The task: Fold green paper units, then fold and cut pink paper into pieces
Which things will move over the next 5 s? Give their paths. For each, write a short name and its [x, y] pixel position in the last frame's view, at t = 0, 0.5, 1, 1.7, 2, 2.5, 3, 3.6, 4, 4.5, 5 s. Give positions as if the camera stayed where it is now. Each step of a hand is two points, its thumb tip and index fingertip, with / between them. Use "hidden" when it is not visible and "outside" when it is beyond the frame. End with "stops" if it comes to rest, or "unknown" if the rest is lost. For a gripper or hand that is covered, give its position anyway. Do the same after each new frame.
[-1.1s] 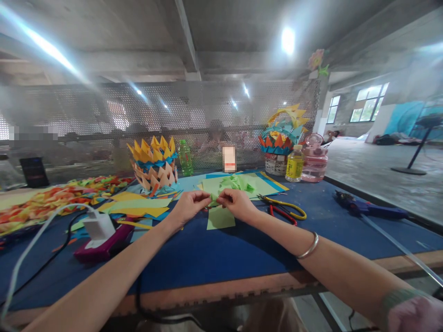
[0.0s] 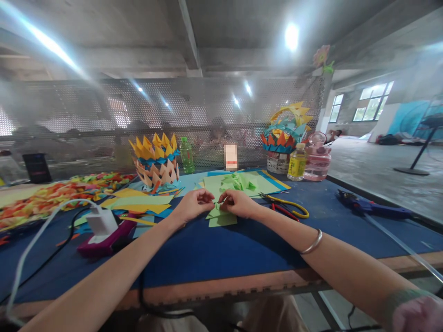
left hand: [216, 206]/[213, 200] [214, 212]/[216, 209] [213, 212]/[218, 209] [211, 212]/[217, 211] [209, 214]/[215, 221] [207, 214]/[217, 221] [214, 211]/[218, 215] [212, 211]/[214, 216] [214, 212]/[215, 217] [216, 212]/[214, 220] [206, 218]/[212, 223]
right hand: [223, 208]/[219, 204] [224, 212]/[221, 210] [225, 212]/[221, 210] [230, 211]/[224, 214] [230, 212]/[221, 215] [227, 212]/[220, 213] [227, 210]/[222, 212] [228, 209]/[223, 213] [229, 210]/[223, 213] [229, 209]/[221, 214] [230, 214]/[225, 217]

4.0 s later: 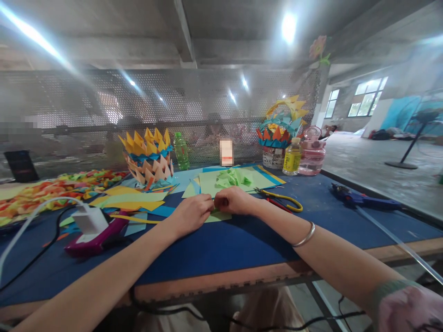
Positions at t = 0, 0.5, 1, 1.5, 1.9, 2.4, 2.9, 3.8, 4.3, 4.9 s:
light green paper square: [218, 214] [218, 214] [218, 214] [218, 214] [218, 214] [218, 214] [218, 214] [218, 214] [213, 201] [206, 190]
left hand: [208, 208]/[209, 213] [209, 209]/[208, 216] [200, 214]/[206, 220] [201, 211]/[204, 217] [205, 215]/[207, 220] [204, 216]/[205, 221] [201, 204]/[209, 207] [197, 200]/[207, 204] [212, 195]/[209, 195] [209, 194]/[208, 195]
right hand: [224, 206]/[217, 209] [224, 205]/[215, 210] [224, 210]/[219, 213] [225, 210]/[224, 212] [226, 209]/[224, 212] [226, 208]/[221, 213] [214, 213]/[216, 210] [220, 211]/[224, 203] [216, 199]/[216, 191] [212, 198]/[210, 190]

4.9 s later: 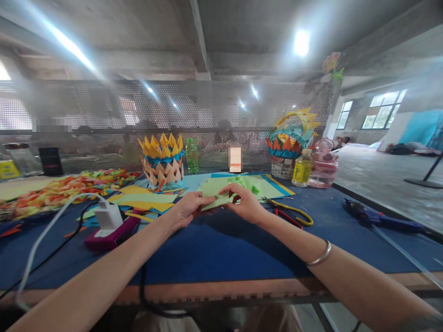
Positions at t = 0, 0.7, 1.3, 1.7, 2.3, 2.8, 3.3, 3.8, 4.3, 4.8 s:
left hand: [219, 200]/[218, 201] [222, 200]/[223, 198] [223, 199]/[222, 202] [223, 198]/[223, 202] [224, 200]/[224, 204] [225, 203]/[224, 204] [224, 200]/[222, 204] [225, 203]/[223, 204] [224, 205]/[221, 202] [222, 201]/[219, 191]
right hand: [222, 204]/[220, 196] [224, 193]/[234, 196] [224, 194]/[225, 191] [225, 193]/[232, 198] [225, 193]/[235, 199] [223, 193]/[235, 200] [224, 192]/[235, 200] [224, 194]/[235, 200] [218, 200]/[228, 203] [225, 197]/[232, 202]

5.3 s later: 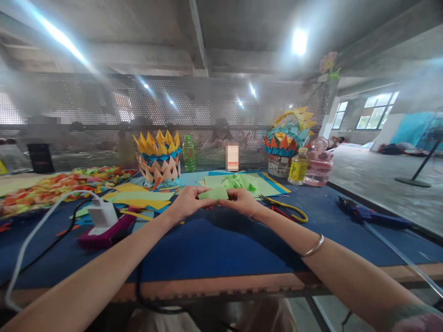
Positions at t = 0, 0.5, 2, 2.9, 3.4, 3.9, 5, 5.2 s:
left hand: [219, 204]/[219, 195] [218, 202]/[218, 194] [221, 202]/[214, 205] [216, 190]/[207, 199] [215, 196]/[211, 195] [215, 198]/[210, 198] [218, 201]/[217, 198] [218, 203]/[218, 197]
right hand: [216, 203]/[224, 206] [220, 194]/[224, 200] [219, 198]/[225, 202] [224, 192]/[234, 196] [221, 206]/[220, 188] [221, 204]/[215, 202] [232, 195]/[221, 189] [231, 195]/[220, 190]

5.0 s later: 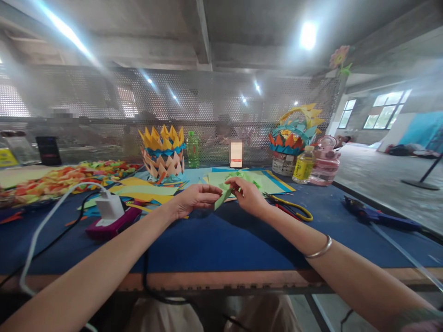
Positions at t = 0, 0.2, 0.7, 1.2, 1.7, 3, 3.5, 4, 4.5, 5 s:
light green paper square: [223, 196] [222, 198] [222, 202] [220, 200] [220, 200] [228, 214] [228, 217] stops
left hand: [223, 198]/[222, 195] [223, 200]/[223, 194] [225, 206]/[227, 197] [222, 199]/[221, 193] [222, 197]/[221, 192] [213, 218]/[228, 211] [218, 232]/[228, 229] stops
right hand: [236, 192]/[226, 186] [236, 193]/[224, 188] [230, 196]/[220, 189] [231, 201]/[219, 197] [230, 199]/[212, 193] [233, 215]/[230, 221] [235, 231]/[233, 227] [233, 224]/[240, 226] stops

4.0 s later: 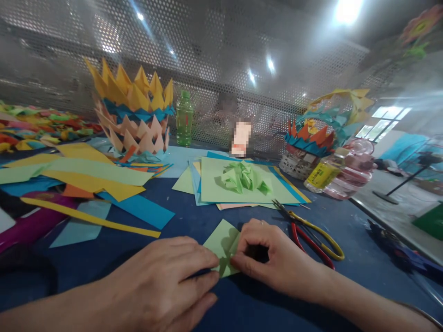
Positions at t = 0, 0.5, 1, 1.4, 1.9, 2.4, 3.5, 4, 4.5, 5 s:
light green paper square: [224, 247] [224, 246] [223, 245] [224, 244] [227, 247] [231, 248] [228, 257] [228, 258] [228, 258] [221, 260]
right hand: [234, 258]/[246, 267] [233, 257]/[243, 265] [234, 258]/[244, 264] [235, 258]/[243, 261] [245, 258]/[234, 244] [239, 267]/[231, 238] [250, 279]/[233, 290] [252, 310]/[232, 308] [252, 310]/[236, 316] [237, 260]/[231, 262]

